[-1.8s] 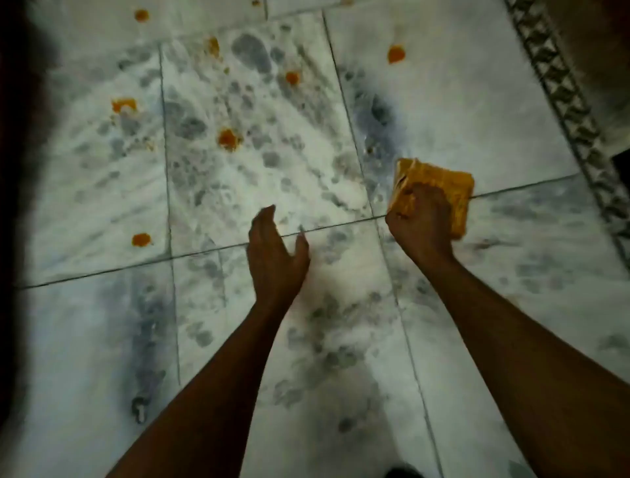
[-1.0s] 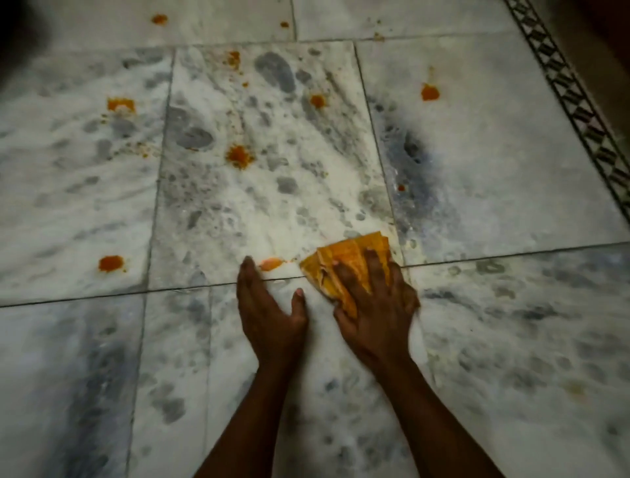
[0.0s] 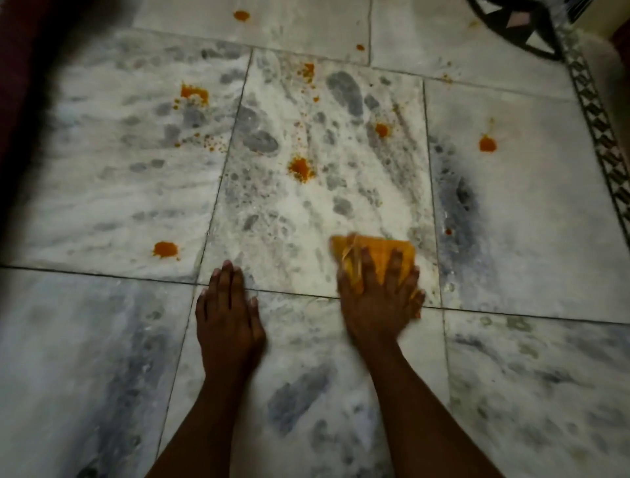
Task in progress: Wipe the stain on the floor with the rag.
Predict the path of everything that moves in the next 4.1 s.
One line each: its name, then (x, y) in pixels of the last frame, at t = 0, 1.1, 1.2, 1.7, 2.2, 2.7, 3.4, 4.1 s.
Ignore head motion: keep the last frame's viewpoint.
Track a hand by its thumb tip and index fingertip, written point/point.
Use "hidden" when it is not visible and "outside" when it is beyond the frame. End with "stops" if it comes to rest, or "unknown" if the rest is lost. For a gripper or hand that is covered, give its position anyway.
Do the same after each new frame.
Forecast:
orange folded rag: (376, 270) (300, 263) (259, 281) (192, 254) (159, 253) (162, 257) (221, 256) (201, 210)
left hand: (249, 298)/(233, 269) (141, 312)/(92, 296) (126, 300)/(76, 286) (111, 304)/(79, 285) (111, 306)/(82, 285) (109, 308)/(80, 287) stops
right hand: (344, 274)/(370, 250) (263, 276)/(282, 246) (236, 309)/(243, 273) (176, 283)/(175, 249) (146, 284)/(141, 248) (146, 287)/(140, 250) (202, 283)/(210, 245) (166, 224)/(189, 196)

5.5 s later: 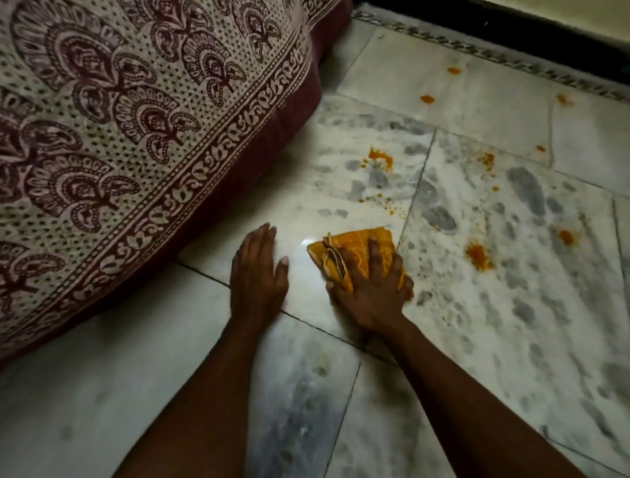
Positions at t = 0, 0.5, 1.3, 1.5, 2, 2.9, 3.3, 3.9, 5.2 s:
orange folded rag: (359, 263) (352, 216) (371, 226) (381, 195) (400, 178) (411, 147) (387, 161) (387, 158) (392, 145)
left hand: (284, 262)/(273, 233) (288, 258)/(280, 224) (289, 259)/(281, 226) (290, 258)/(281, 229) (317, 180)/(309, 162) (316, 177)/(308, 158) stops
right hand: (329, 280)/(345, 246) (325, 229)/(336, 206) (350, 249)/(361, 220) (346, 197)/(366, 183) (372, 182)/(390, 169) (385, 145)/(401, 139) (373, 152)/(382, 149) (365, 154)/(381, 142) (366, 131)/(388, 128)

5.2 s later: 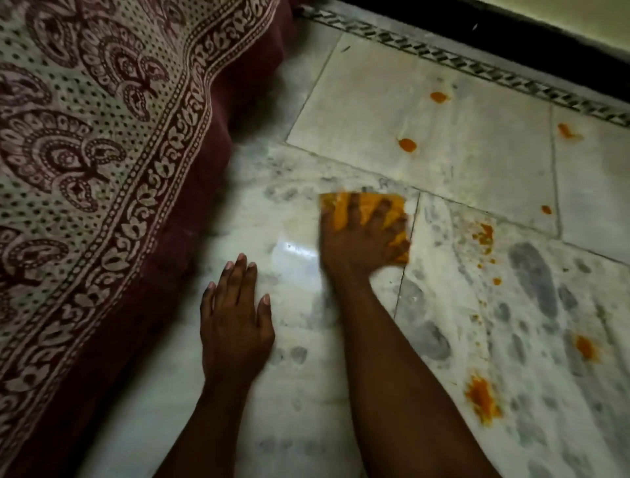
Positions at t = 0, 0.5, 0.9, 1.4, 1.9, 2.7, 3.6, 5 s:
orange folded rag: (364, 227) (376, 223) (384, 255) (341, 260) (357, 245) (412, 151) (415, 151) (365, 155)
left hand: (261, 298)/(248, 263) (261, 299)/(246, 266) (261, 303)/(248, 272) (263, 306)/(251, 272) (281, 282)/(278, 250) (328, 190)/(321, 164) (327, 191)/(316, 162) (330, 192)/(312, 159)
right hand: (330, 212)/(358, 199) (336, 210)/(365, 196) (350, 255)/(374, 231) (311, 280)/(323, 242) (328, 265)/(337, 230) (378, 149)/(399, 134) (387, 138)/(404, 132) (337, 170)/(342, 150)

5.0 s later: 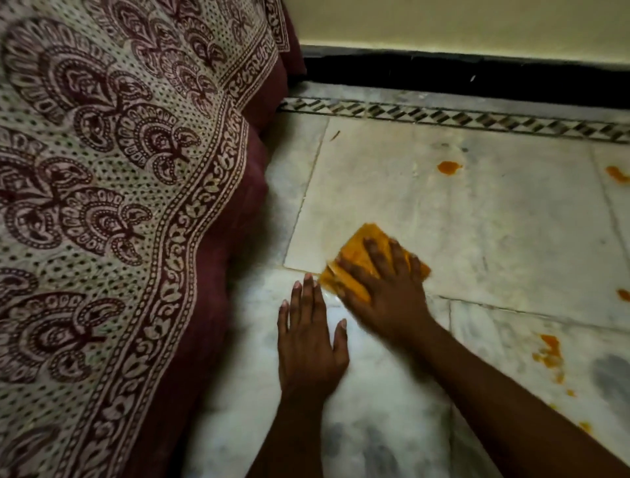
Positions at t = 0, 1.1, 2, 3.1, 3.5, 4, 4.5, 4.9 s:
orange folded rag: (373, 268) (419, 242) (457, 246) (461, 197) (441, 182) (435, 184) (409, 164) (427, 146)
left hand: (339, 322)/(313, 284) (338, 321)/(313, 283) (365, 277)/(353, 249) (382, 197)/(369, 173) (382, 197)/(368, 175) (381, 197)/(366, 178) (384, 198)/(357, 170) (387, 200)/(358, 167)
right hand: (344, 294)/(345, 263) (383, 248)/(399, 226) (421, 243)/(438, 221) (435, 202)/(449, 184) (418, 195)/(426, 172) (413, 199)/(414, 179) (386, 176)/(384, 160) (398, 145)/(409, 132)

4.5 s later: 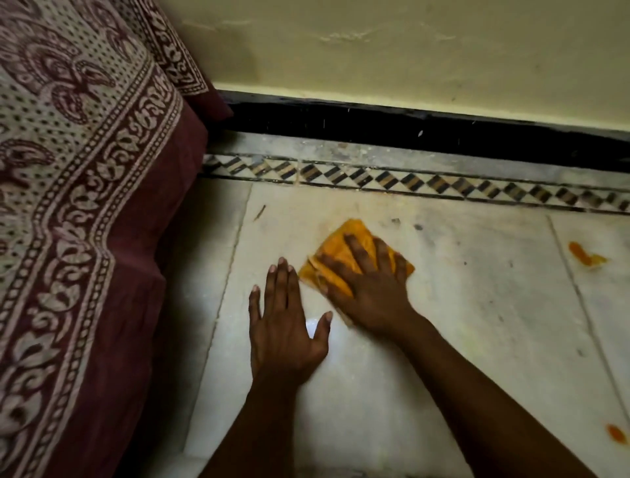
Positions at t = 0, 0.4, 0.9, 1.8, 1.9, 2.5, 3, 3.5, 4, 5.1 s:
orange folded rag: (355, 264) (376, 226) (425, 229) (418, 294) (471, 282) (402, 277) (450, 324) (481, 384) (518, 467) outside
left hand: (327, 312)/(289, 269) (331, 315)/(291, 267) (334, 315)/(290, 266) (332, 316)/(290, 269) (332, 316)/(290, 269) (334, 317)/(291, 269) (334, 317)/(290, 269) (337, 333)/(299, 278) outside/(333, 433) outside/(340, 434)
right hand: (326, 286)/(324, 254) (340, 227)/(354, 205) (390, 214)/(411, 200) (395, 307)/(400, 275) (439, 277)/(455, 256) (381, 295)/(377, 263) (425, 346)/(422, 305) (445, 407)/(444, 355) outside/(484, 438) outside

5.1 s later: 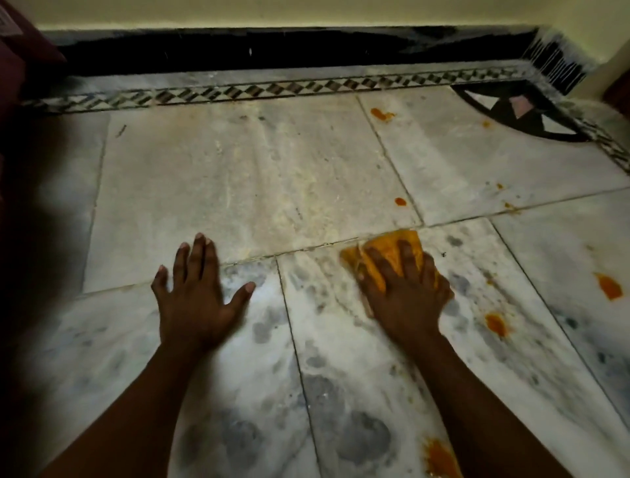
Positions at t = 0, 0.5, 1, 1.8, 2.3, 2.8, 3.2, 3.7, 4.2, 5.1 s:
orange folded rag: (394, 268) (391, 336) (413, 358) (466, 400) (459, 391) (452, 408) outside outside outside outside
left hand: (249, 280)/(209, 241) (248, 280)/(205, 241) (270, 370)/(235, 308) outside outside outside outside outside outside outside
right hand: (366, 274)/(378, 249) (368, 352)/(378, 309) (385, 370)/(393, 327) (434, 422)/(434, 371) (421, 412)/(425, 363) (424, 433)/(423, 383) outside/(391, 465) outside outside outside/(484, 467)

